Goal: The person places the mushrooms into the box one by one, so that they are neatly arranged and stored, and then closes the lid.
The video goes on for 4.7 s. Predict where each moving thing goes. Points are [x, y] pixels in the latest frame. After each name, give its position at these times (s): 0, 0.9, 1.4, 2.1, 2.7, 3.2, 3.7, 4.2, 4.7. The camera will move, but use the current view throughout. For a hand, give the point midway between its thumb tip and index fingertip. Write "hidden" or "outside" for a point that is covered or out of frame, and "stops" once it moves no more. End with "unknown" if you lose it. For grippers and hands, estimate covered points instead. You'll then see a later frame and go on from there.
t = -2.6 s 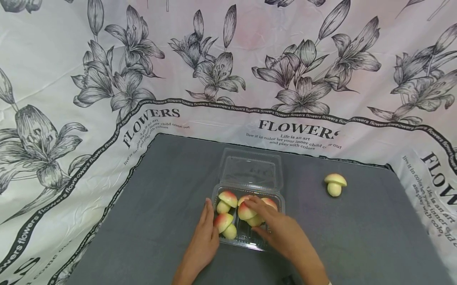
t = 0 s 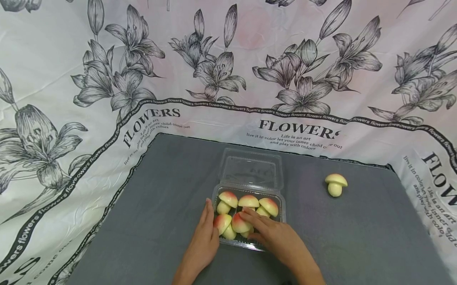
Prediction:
right hand: [249, 226] [249, 227] [251, 227] [272, 210] [295, 195] [322, 180] [334, 179] stops

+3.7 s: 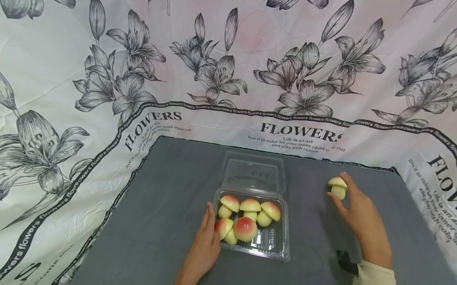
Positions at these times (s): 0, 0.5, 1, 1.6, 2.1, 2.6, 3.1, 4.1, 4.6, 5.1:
red-capped yellow toy mushroom: [338, 188] [338, 188] [338, 188] [337, 187] [338, 187] [337, 187] [335, 185] [321, 185] [314, 191] [309, 196]
right hand: [337, 183] [340, 184] [340, 184] [339, 184] [340, 185] [339, 186] [338, 185] [324, 188] [318, 193] [315, 199]

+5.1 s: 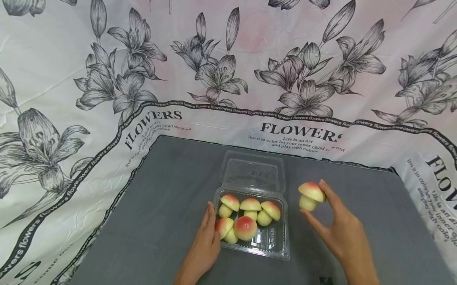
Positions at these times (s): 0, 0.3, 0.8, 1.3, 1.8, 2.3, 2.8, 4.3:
red-capped yellow toy mushroom: [311, 196] [306, 199] [296, 204] [289, 210] [283, 216] [278, 220] [276, 224] [267, 231]
right hand: [315, 199] [312, 203] [302, 206] [294, 213] [288, 218] [282, 223] [279, 225] [272, 231]

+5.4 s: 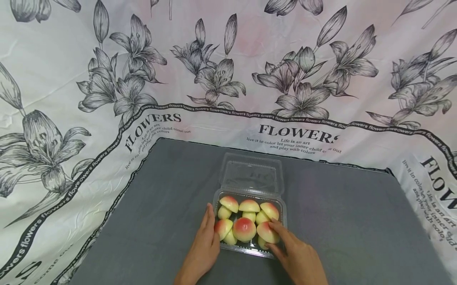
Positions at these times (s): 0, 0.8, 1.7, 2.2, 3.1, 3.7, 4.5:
left hand: [217, 216] [218, 215] [219, 213] [220, 213] [221, 211] [214, 189] [221, 162]
right hand: [272, 234] [271, 234] [297, 195] [293, 183] [293, 175] [294, 177] [297, 174]

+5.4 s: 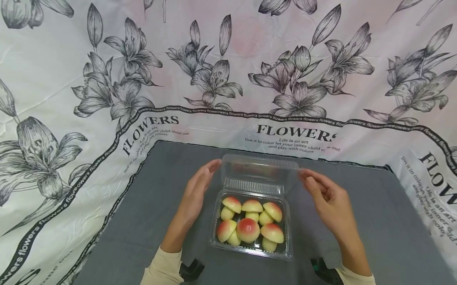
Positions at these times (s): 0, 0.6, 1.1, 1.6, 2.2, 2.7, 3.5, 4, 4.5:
clear plastic clamshell box: [254, 212] [253, 216] [254, 219] stops
left hand: [217, 165] [215, 181] [215, 196] [218, 209] [217, 219] [217, 222] [219, 240] stops
right hand: [307, 175] [307, 193] [304, 211] [300, 223] [294, 231] [292, 236] [292, 252] [289, 252] [290, 256]

